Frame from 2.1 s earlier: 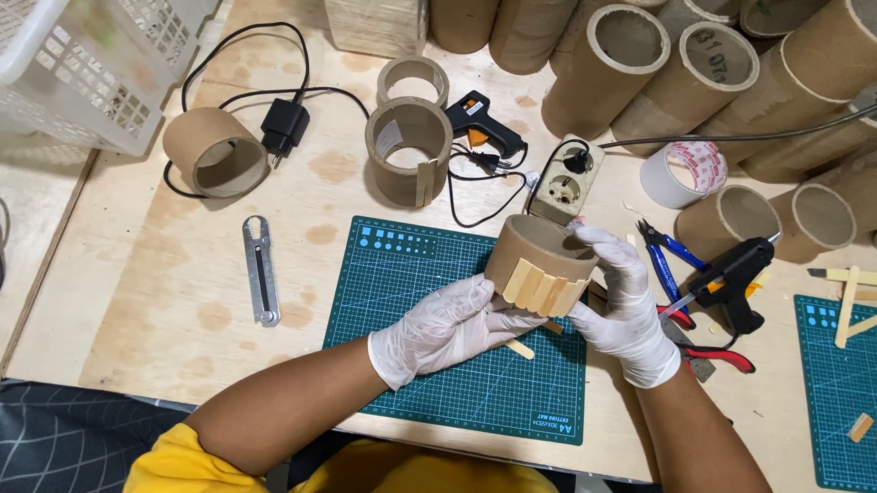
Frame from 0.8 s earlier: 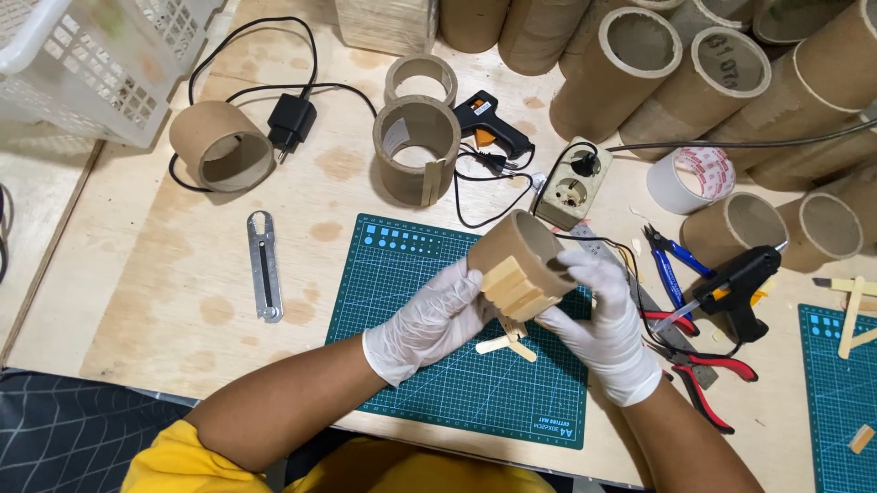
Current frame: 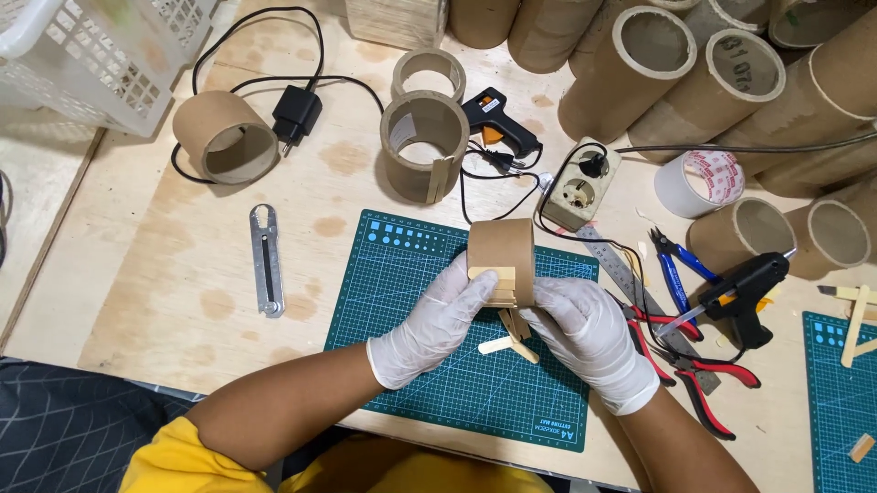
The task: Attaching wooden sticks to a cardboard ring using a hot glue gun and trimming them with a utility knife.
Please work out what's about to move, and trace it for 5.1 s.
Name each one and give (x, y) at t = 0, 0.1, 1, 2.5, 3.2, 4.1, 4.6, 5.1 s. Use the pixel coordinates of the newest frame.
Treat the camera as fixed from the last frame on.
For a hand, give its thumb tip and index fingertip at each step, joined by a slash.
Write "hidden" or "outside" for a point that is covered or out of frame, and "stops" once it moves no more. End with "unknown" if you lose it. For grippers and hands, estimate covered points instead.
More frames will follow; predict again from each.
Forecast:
cardboard ring with a row of wooden sticks: (500, 263) (500, 264) (498, 266) (461, 295) (461, 299) (458, 292) stops
pale yellow utility knife: (851, 293) (851, 293) (851, 293) hidden (521, 390) (503, 359) (495, 361) (495, 364)
left hand: (499, 274)/(505, 242) (499, 274)/(505, 244) (497, 283)/(507, 245) (452, 311)/(464, 269) (455, 314)/(470, 278) (456, 309)/(456, 267) (453, 315)/(450, 267) (454, 316)/(444, 271)
right hand: (523, 297)/(524, 287) (524, 298)/(524, 288) (552, 324)/(527, 299) unknown

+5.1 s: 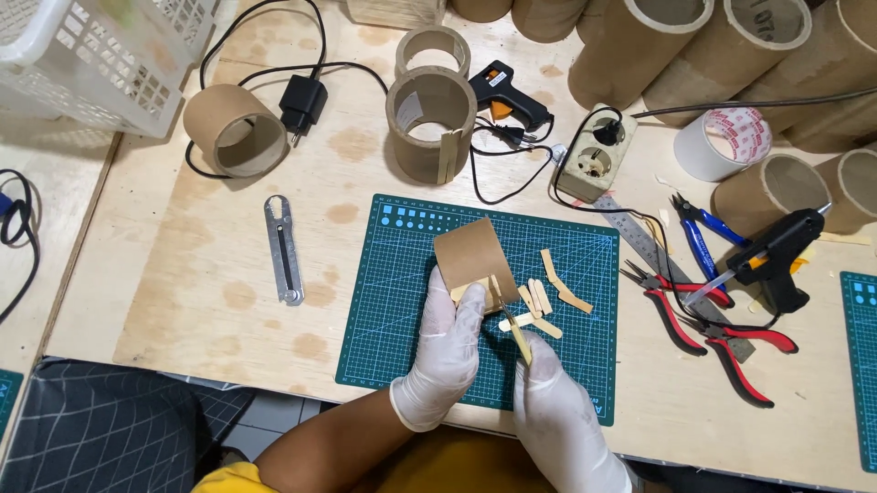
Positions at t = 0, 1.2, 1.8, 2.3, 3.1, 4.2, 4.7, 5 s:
pale yellow utility knife: (519, 338) (523, 327) (519, 324) (516, 320) (520, 324) (524, 328) stops
right hand: (523, 363)/(525, 337) (518, 351)/(516, 314) (518, 353)/(515, 314) (541, 319)/(516, 317) (528, 344)/(523, 320) (527, 350)/(528, 317) (532, 339)/(524, 323) (520, 363)/(529, 315)

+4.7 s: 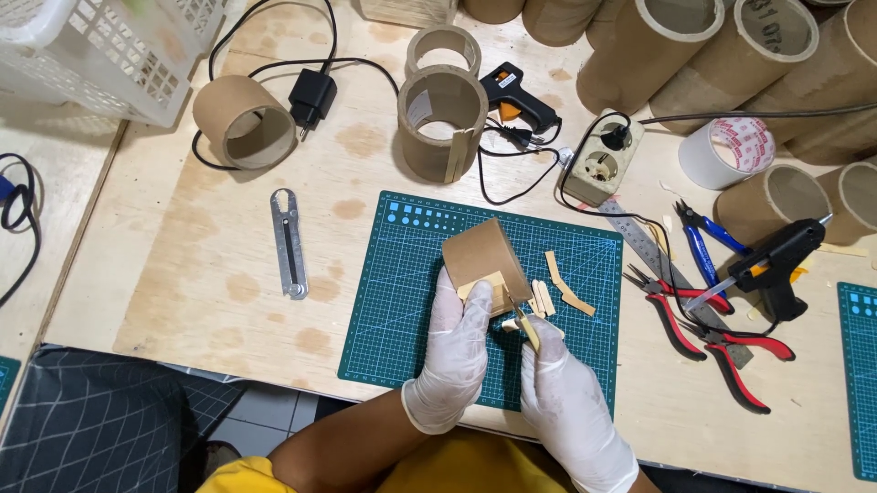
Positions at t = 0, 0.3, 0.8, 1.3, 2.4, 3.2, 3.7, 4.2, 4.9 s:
left hand: (483, 290)/(463, 250) (486, 295)/(468, 254) (491, 306)/(465, 265) (494, 294)/(469, 257) (495, 299)/(474, 269) (486, 295)/(463, 258) (488, 296)/(467, 256) stops
right hand: (536, 341)/(527, 325) (522, 364)/(533, 316) (529, 373)/(537, 338) (531, 359)/(524, 307) (522, 370)/(527, 318) (520, 359)/(518, 310) (529, 351)/(522, 313) (526, 352)/(521, 311) (518, 358)/(513, 352)

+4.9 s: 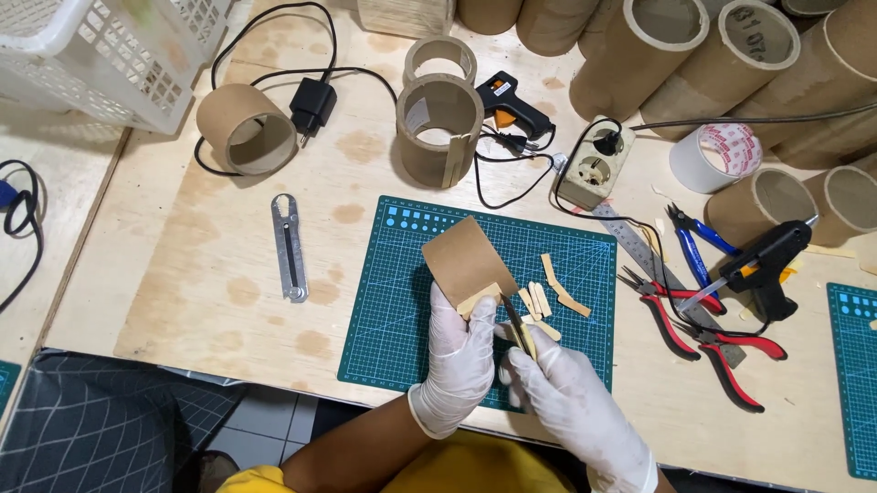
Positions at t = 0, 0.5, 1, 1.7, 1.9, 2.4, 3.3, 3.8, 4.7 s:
right hand: (514, 357)/(509, 351) (515, 355)/(511, 310) (534, 369)/(534, 327) (534, 315)/(495, 351) (516, 344)/(512, 325) (528, 355)/(521, 321) (532, 365)/(526, 329) (537, 350)/(521, 341) (550, 345)/(531, 293)

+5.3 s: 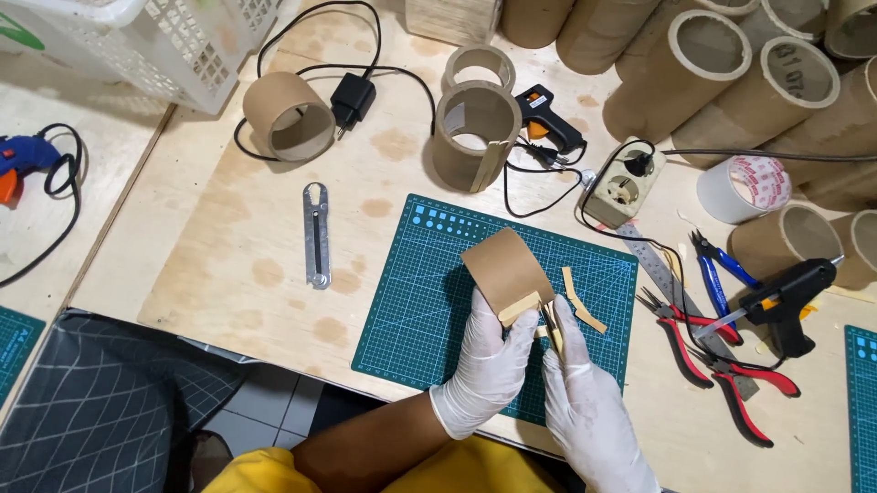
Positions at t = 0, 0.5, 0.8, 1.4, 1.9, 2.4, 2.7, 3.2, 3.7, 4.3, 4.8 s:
cardboard ring with a row of wooden sticks: (507, 275) (510, 279) (501, 273) (228, 257) (103, 278) (130, 267) (258, 257) (486, 284) (492, 288) (477, 286) (487, 287)
pale yellow utility knife: (554, 331) (557, 335) (602, 339) (620, 328) (636, 319) stops
silver metal utility knife: (317, 236) (317, 236) (317, 236) (317, 236) (314, 235) (316, 239) (504, 265) (675, 358) (722, 372) (682, 355) (698, 372)
left hand: (534, 310)/(512, 264) (536, 317)/(513, 267) (518, 306)/(494, 257) (227, 313)/(204, 252) (87, 330)/(39, 274) (107, 317)/(83, 260) (232, 306)/(208, 241) (474, 318)/(450, 255) (484, 316)/(456, 264) (467, 313)/(448, 260) (476, 312)/(455, 260)
right hand: (547, 359)/(559, 297) (571, 364)/(546, 315) (592, 364)/(599, 302) (611, 338)/(587, 297) (308, 253)/(301, 254) (339, 236)/(327, 233) (504, 262)/(476, 218) (721, 366)/(660, 323) (761, 354)/(692, 383) (710, 351)/(667, 309) (727, 385)/(698, 307)

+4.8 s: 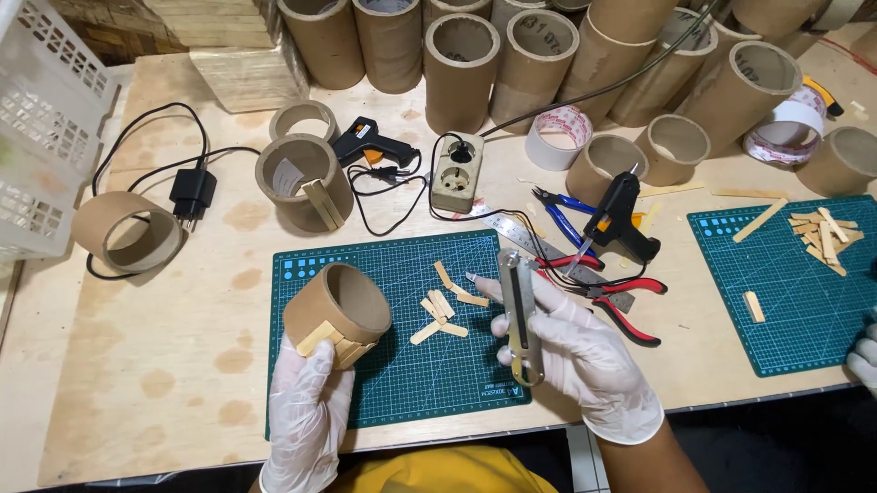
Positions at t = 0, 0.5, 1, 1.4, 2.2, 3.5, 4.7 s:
cardboard ring with a row of wooden sticks: (337, 316) (347, 314) (345, 311) (337, 312) (319, 320) (429, 324) (417, 331)
silver metal utility knife: (519, 316) (552, 277) (562, 280) (542, 290) (513, 318) (472, 300) (455, 326)
left hand: (325, 344)/(305, 303) (336, 341)/(313, 302) (332, 338)/(312, 301) (326, 339)/(307, 299) (304, 349)/(289, 305) (454, 362)/(439, 295) (444, 372)/(432, 314)
right hand: (528, 319)/(503, 261) (540, 314)/(549, 245) (544, 303)/(568, 250) (548, 287)/(523, 262) (524, 277)/(496, 323) (489, 276)/(476, 246) (505, 275)/(494, 262)

